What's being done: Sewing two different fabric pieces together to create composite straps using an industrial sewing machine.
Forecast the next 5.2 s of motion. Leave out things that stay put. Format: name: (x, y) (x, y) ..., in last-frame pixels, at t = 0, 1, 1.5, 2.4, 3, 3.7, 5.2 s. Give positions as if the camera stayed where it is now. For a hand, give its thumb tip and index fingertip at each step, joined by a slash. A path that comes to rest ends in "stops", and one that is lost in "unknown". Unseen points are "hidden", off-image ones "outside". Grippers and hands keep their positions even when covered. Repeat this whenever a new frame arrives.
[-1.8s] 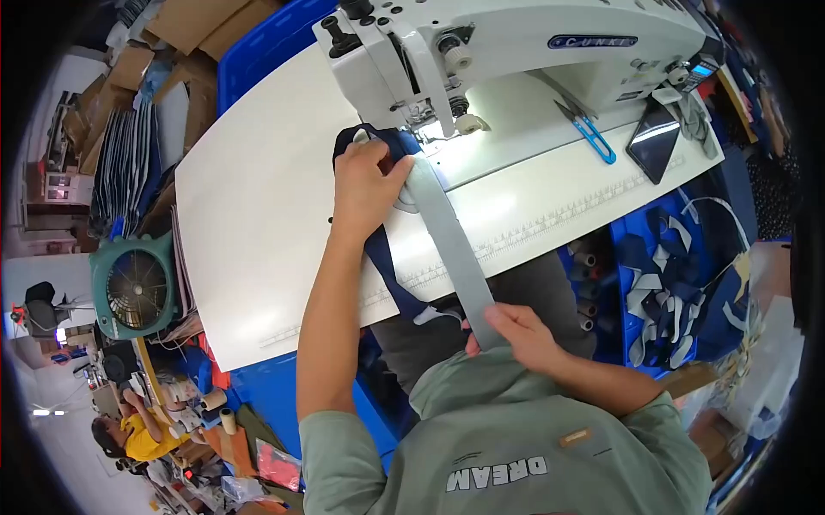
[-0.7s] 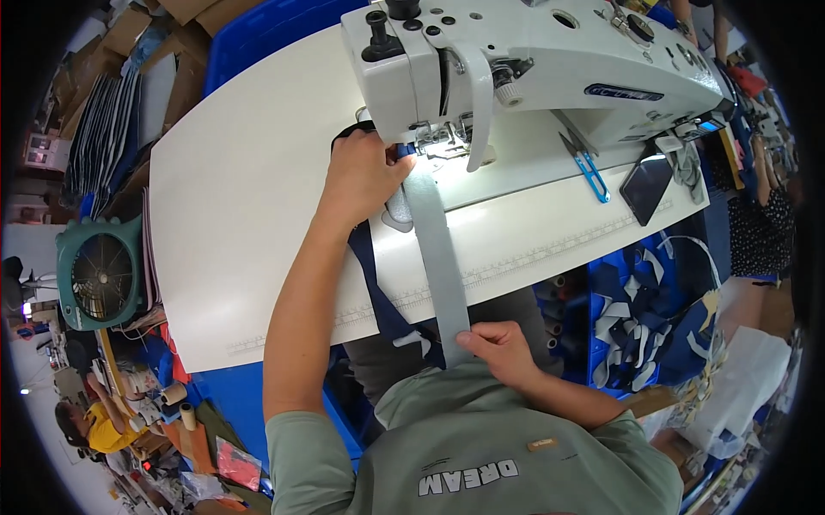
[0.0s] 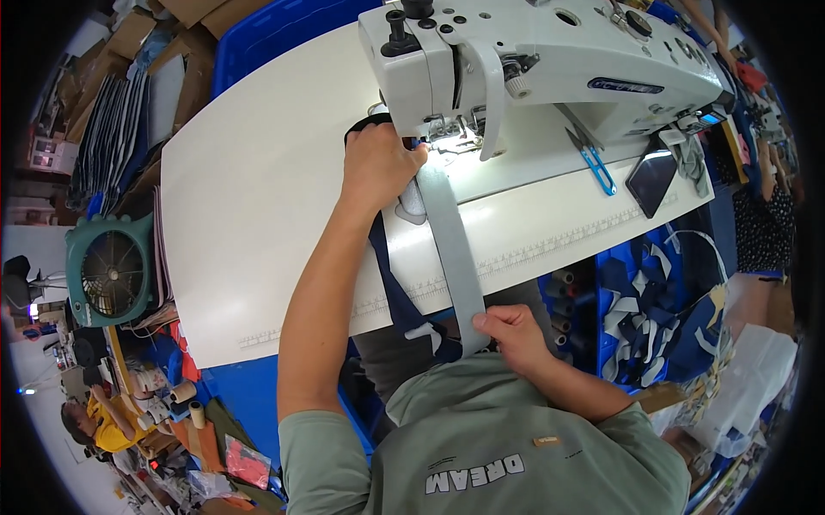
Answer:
navy and grey fabric strap loop: (452, 245) (450, 241) (456, 252) (457, 285) (461, 283) (462, 274) (455, 256)
left hand: (420, 150)/(407, 149) (411, 141)/(404, 129) (399, 156)/(385, 154) (466, 357)/(467, 362) (470, 356)/(466, 369) (460, 345)/(453, 345) (456, 253)/(455, 221)
right hand: (474, 319)/(484, 341) (469, 301)/(476, 326) (480, 308)/(468, 322) (493, 360)/(491, 355) (491, 370)/(499, 372) (500, 369)/(496, 361) (490, 336)/(483, 327)

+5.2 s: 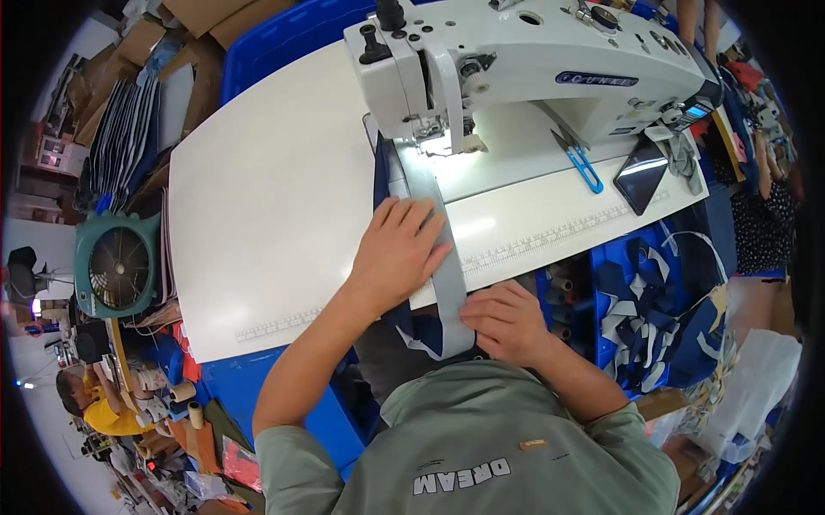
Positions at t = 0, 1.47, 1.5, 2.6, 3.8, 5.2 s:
navy and grey fabric strap loop: (442, 251) (445, 298) (445, 299) (447, 284) (443, 253) (432, 230)
left hand: (443, 248)/(442, 217) (464, 392)/(470, 390) (464, 391)/(468, 390) (437, 322)/(430, 320) (443, 237)/(435, 207) (430, 219)/(431, 198)
right hand: (478, 331)/(470, 320) (462, 375)/(465, 381) (464, 377)/(466, 383) (490, 379)/(484, 376) (485, 340)/(472, 326) (460, 266)/(450, 248)

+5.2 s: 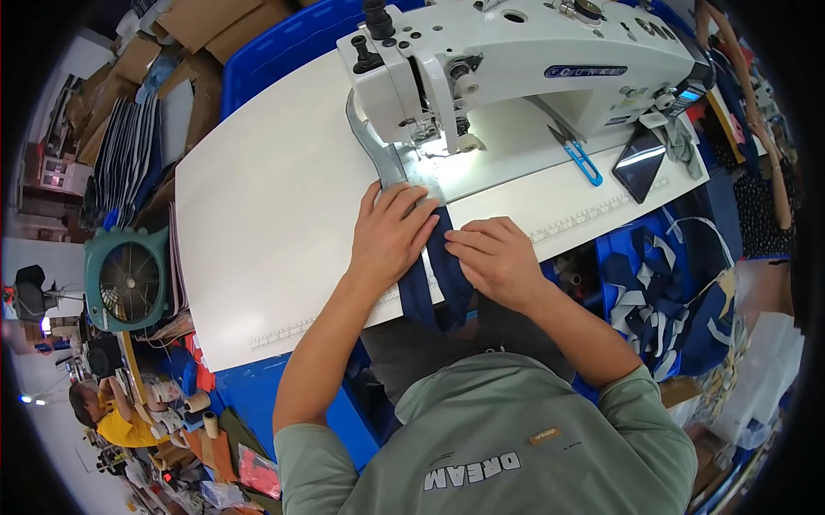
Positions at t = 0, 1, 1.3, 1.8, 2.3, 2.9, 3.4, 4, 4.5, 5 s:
navy and grey fabric strap loop: (436, 232) (422, 197) (384, 213) (352, 263) (371, 407) (307, 402) (261, 414) (292, 330) (247, 374) (251, 314)
left hand: (433, 221)/(433, 201) (416, 169)/(407, 150) (392, 168)/(380, 159) (336, 253)/(322, 248) (266, 347)/(299, 341) (223, 380)/(214, 322) (150, 369)/(143, 354) (154, 372)/(147, 356) (109, 372)/(101, 344) (181, 235)/(187, 200)
right hand: (465, 266)/(454, 248) (450, 214)/(442, 201) (387, 240)/(408, 225) (418, 270)/(413, 254) (354, 305)/(374, 298) (351, 433)/(355, 427) (368, 458)/(380, 438) (390, 335)/(385, 311) (439, 362)/(404, 313) (285, 367)/(290, 374)

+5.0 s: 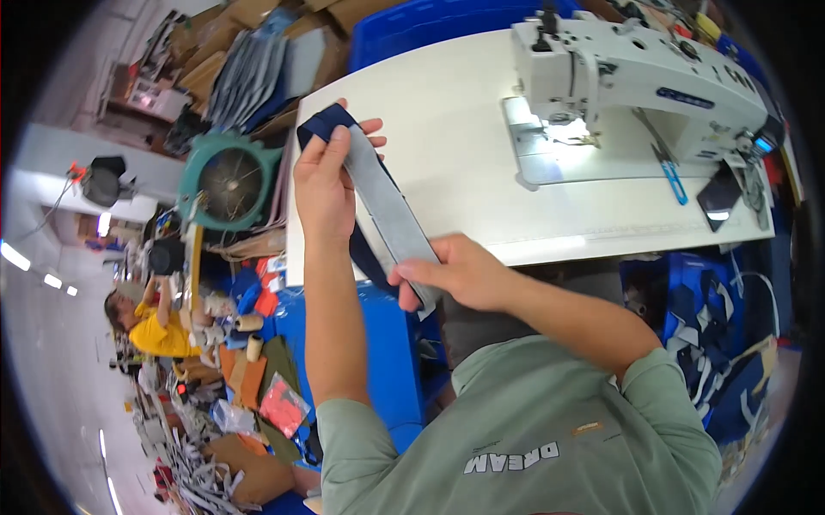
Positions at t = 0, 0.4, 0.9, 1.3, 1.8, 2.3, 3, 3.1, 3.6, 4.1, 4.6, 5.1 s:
navy and grey fabric strap loop: (384, 212) (531, 216) (543, 212) (550, 211) (548, 214) (551, 214) (548, 215) (550, 213) (552, 210) (549, 213) (549, 215) (550, 208)
left hand: (339, 127)/(346, 105) (523, 146)/(521, 150) (528, 149)/(515, 151) (535, 141)/(528, 140) (533, 140)/(529, 137) (534, 142)/(526, 134) (530, 133)/(523, 132) (531, 132)/(523, 136) (544, 171)/(528, 183) (545, 183)/(528, 195) stops
right hand: (400, 269)/(395, 282) (541, 268)/(523, 287) (551, 271)/(531, 290) (561, 263)/(538, 287) (556, 266)/(533, 291) (562, 261)/(540, 285) (562, 264)/(539, 288) (563, 263)/(542, 287) (554, 285)/(541, 297) (545, 293)/(532, 309) (548, 294)/(532, 307) (550, 283)/(533, 300)

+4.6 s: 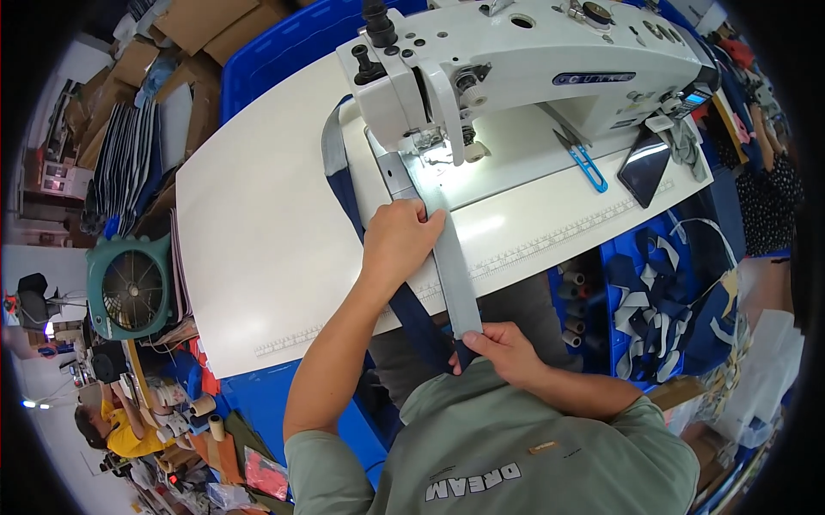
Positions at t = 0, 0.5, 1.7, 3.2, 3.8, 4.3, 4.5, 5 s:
navy and grey fabric strap loop: (447, 251) (446, 244) (342, 208) hidden hidden hidden hidden hidden
navy and grey fabric strap loop: hidden hidden hidden (661, 310) (736, 325) (694, 378) (640, 404) (348, 459)
left hand: (439, 216)/(421, 234) (440, 211)/(417, 232) (298, 116)/(299, 130) (319, 173)/(319, 165) (249, 174)/(254, 171) (620, 318)/(643, 272) (613, 410)/(617, 391) (332, 485)/(343, 439)
right hand: (466, 336)/(453, 352) (465, 327)/(450, 348) (457, 341)/(443, 331) (661, 312)/(662, 315) (772, 317)/(768, 311) (706, 372)/(696, 353) (654, 400)/(649, 378) (366, 435)/(337, 419)

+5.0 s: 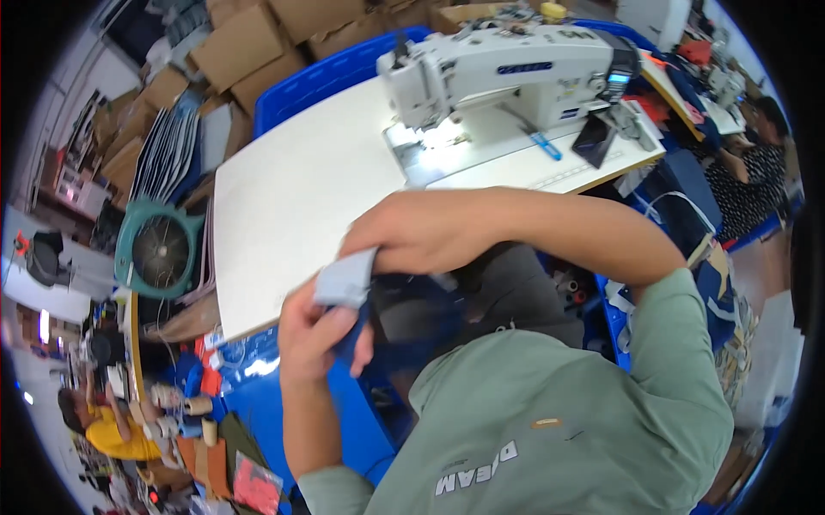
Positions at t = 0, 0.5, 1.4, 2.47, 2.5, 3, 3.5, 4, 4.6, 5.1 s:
navy and grey fabric strap loop: (361, 303) (351, 314) (351, 235) (309, 252) (305, 248) (309, 292) (293, 287) (292, 328) (312, 319) (272, 310)
left hand: (344, 310)/(360, 279) (328, 353)/(351, 337) (239, 228)/(181, 199) (204, 192)/(227, 153) (193, 193)/(219, 154) (192, 348)/(212, 296) (151, 378)/(145, 331) (141, 353)/(150, 307) (249, 302)/(275, 270) (185, 314)/(202, 283)
right hand: (381, 271)/(356, 268) (377, 300)/(362, 300) (429, 226)/(422, 186) (378, 259)/(357, 243) (380, 267)/(362, 251) (366, 178)/(351, 175) (399, 158)/(389, 153) (420, 289)/(441, 292) (330, 333)/(333, 336) (345, 312)/(348, 313)

